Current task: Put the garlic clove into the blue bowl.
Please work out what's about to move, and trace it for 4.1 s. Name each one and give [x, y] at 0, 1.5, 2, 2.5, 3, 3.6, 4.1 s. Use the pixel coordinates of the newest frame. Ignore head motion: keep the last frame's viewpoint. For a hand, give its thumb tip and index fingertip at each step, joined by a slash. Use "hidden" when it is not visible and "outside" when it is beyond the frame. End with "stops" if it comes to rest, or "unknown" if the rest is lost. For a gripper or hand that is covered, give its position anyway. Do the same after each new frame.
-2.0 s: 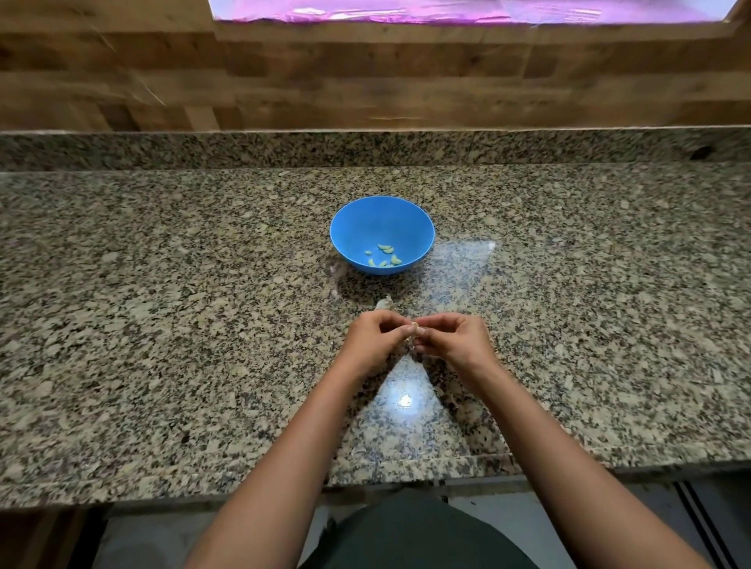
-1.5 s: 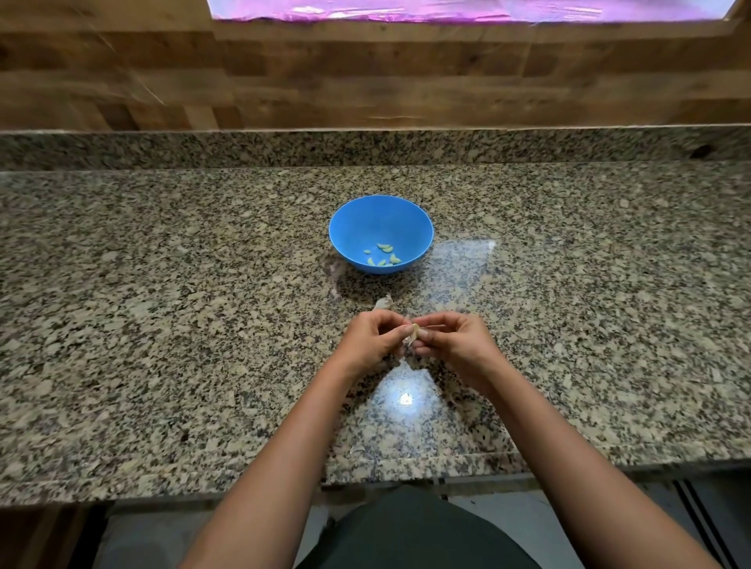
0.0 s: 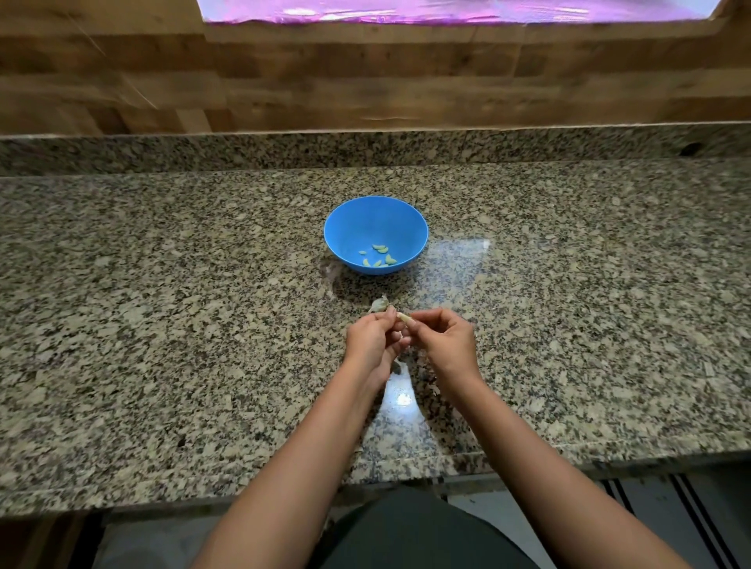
garlic clove: [404, 318] [413, 318] [419, 313] [424, 319] [419, 316] [421, 320] [426, 325]
left hand: [395, 311]/[401, 317] [410, 312]/[411, 317] [396, 317]/[397, 322] [396, 323]/[397, 321] [414, 316]/[411, 316] [423, 322]/[421, 321] [421, 315]/[417, 308]
right hand: [409, 323]/[411, 320] [414, 319]/[404, 308] [421, 316]/[419, 306] [427, 320]/[423, 315] [421, 315]/[419, 315] [421, 326]/[423, 317] [429, 330]/[425, 317]

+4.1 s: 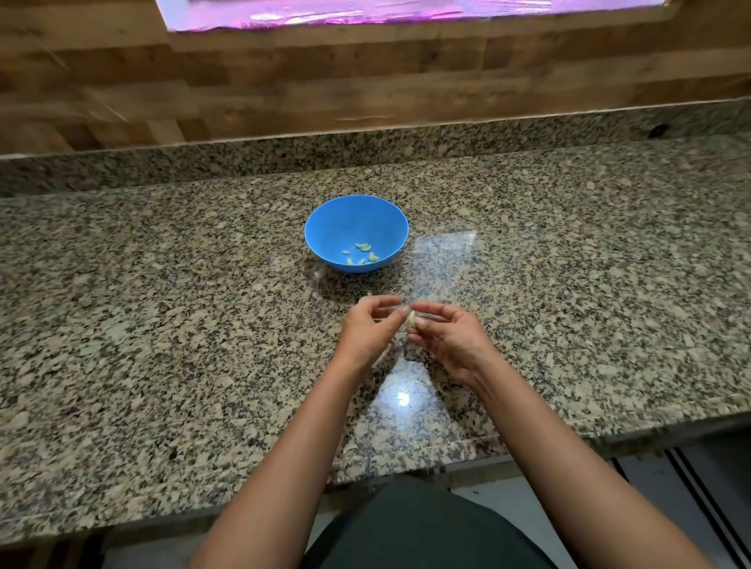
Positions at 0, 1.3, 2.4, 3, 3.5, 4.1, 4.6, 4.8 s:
garlic clove: [412, 318] [419, 307] [417, 298] [420, 296] [419, 298] [415, 292] stops
left hand: [407, 309]/[402, 302] [416, 313]/[419, 299] [414, 300]/[415, 294] [415, 302]/[415, 299] [415, 302]/[415, 301] [409, 293]/[408, 299] [411, 290]/[412, 296] [411, 288]/[413, 295]
right hand: [414, 322]/[410, 310] [415, 308]/[408, 308] [419, 302]/[416, 303] [420, 297]/[420, 299] [421, 299]/[421, 302] [417, 298]/[413, 296] stops

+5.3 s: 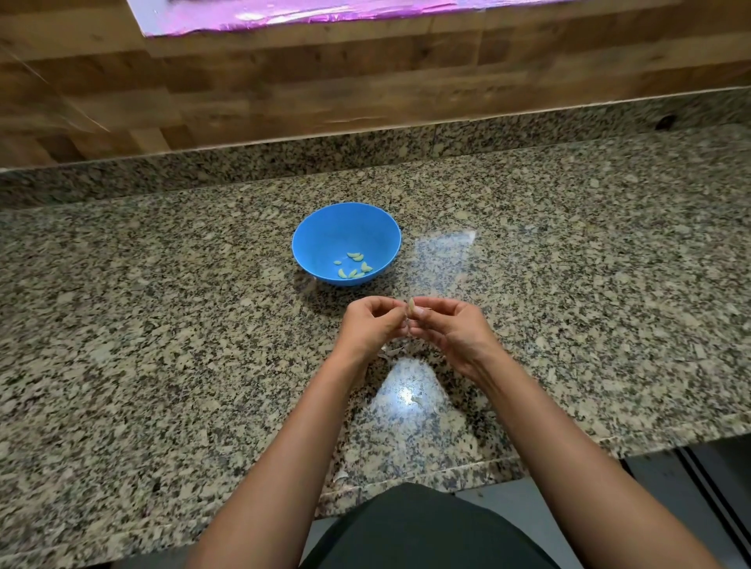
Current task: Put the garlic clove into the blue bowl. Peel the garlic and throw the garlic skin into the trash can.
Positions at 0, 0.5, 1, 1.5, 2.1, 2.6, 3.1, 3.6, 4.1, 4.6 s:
scrap of garlic skin: hidden hidden [400, 309] [377, 328] [350, 353] outside outside outside outside hidden
scrap of garlic skin: hidden hidden hidden [382, 347] [368, 372] outside outside outside outside hidden
left hand: [406, 310]/[407, 310] [407, 301]/[408, 306] [400, 301]/[399, 306] [370, 326]/[377, 316] [347, 358]/[354, 350] outside outside outside outside outside
right hand: [413, 312]/[411, 305] [406, 313]/[402, 306] [416, 307]/[410, 296] [406, 304]/[414, 287] [377, 370]/[367, 369] outside outside outside outside outside

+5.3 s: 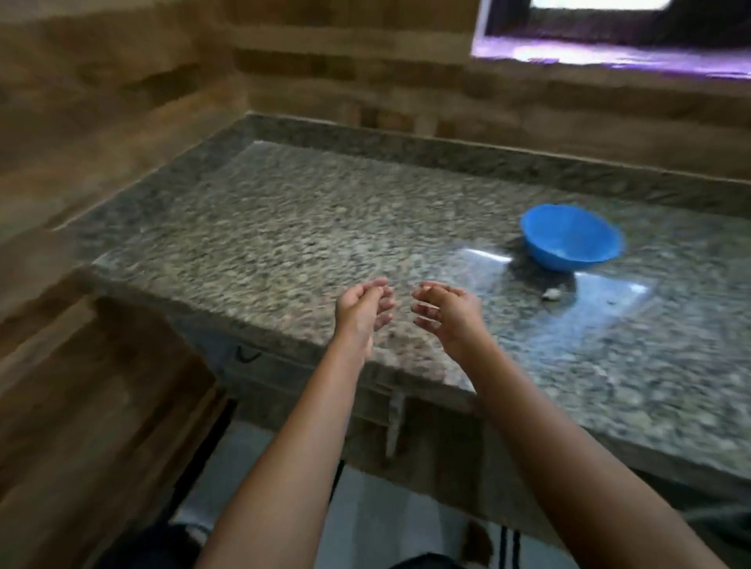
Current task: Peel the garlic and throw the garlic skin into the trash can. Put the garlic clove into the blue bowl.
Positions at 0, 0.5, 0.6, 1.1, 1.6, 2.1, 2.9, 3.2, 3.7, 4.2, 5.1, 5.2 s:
garlic clove: [636, 284] [636, 284] [630, 287] [618, 266] [578, 241] stops
partial garlic bulb: [552, 293] [552, 293] [552, 293] [552, 293] [557, 296] [581, 285] [580, 283] [579, 288] [571, 301] [575, 301] [550, 289] [550, 289]
left hand: [378, 289]/[387, 284] [534, 276]/[544, 270] [538, 280]/[546, 276] [544, 287]/[547, 284] [559, 293]/[561, 289] [577, 290]/[580, 290] [579, 284]/[584, 290] [578, 287]/[585, 293] [573, 297]/[578, 302] [571, 299]/[576, 304] [554, 285]/[540, 284] [553, 285]/[536, 278]
right hand: [422, 293]/[417, 287] [608, 289]/[608, 296] [616, 291]/[622, 298] [610, 275]/[612, 272] [607, 264]/[605, 263] [583, 288]/[581, 286] [578, 286]/[583, 282] [574, 291]/[579, 287] [567, 304]/[570, 299] [574, 297]/[575, 295] [592, 307]/[590, 304] [594, 311]/[590, 309]

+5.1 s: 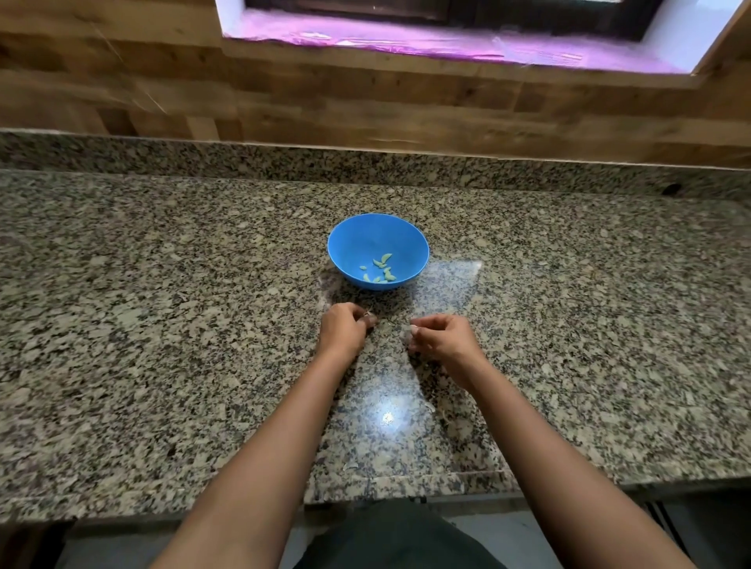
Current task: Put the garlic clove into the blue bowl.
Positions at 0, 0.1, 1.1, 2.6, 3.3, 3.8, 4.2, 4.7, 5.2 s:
garlic clove: [412, 330] [415, 334] [405, 338] [401, 339] [399, 333] [404, 338] [401, 341] [402, 339] [395, 341]
left hand: [373, 312]/[362, 310] [371, 313]/[356, 304] [401, 337]/[401, 333] [399, 328]/[394, 344] [401, 322]/[405, 340] [396, 325]/[398, 344] [400, 328]/[410, 348] [401, 325]/[403, 343] [395, 328]/[394, 350]
right hand: [411, 330]/[410, 326] [415, 333]/[412, 331] [404, 342]/[403, 340] [404, 339]/[397, 348] [402, 333]/[404, 341] [411, 338]/[409, 346] [406, 342]/[403, 349] [405, 340]/[401, 349] [419, 353]/[410, 348]

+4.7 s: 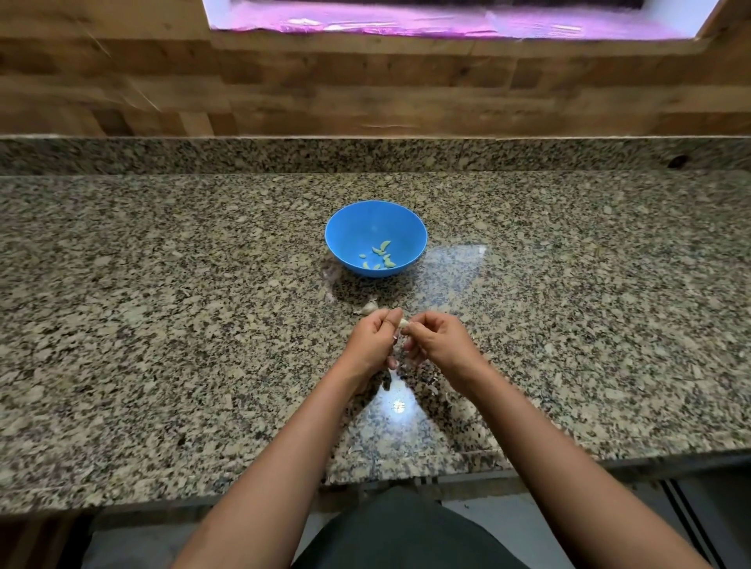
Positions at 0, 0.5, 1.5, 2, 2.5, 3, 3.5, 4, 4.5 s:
garlic clove: [402, 324] [396, 326] [415, 327] [420, 322] [417, 321] [415, 318] [421, 320] [420, 322] [417, 310]
left hand: [401, 311]/[404, 328] [395, 313]/[394, 335] [402, 328]/[402, 317] [411, 325]/[411, 319] [416, 323]/[413, 322] [412, 316]/[410, 319] [410, 325]/[417, 316] [416, 319]/[420, 317] [420, 315]/[421, 312]
right hand: [405, 325]/[402, 334] [420, 337]/[411, 333] [419, 330]/[411, 337] [417, 325]/[412, 322] [418, 322]/[410, 318] [416, 323]/[413, 318] [423, 322]/[432, 309] [420, 321]/[439, 311] [458, 311]/[448, 323]

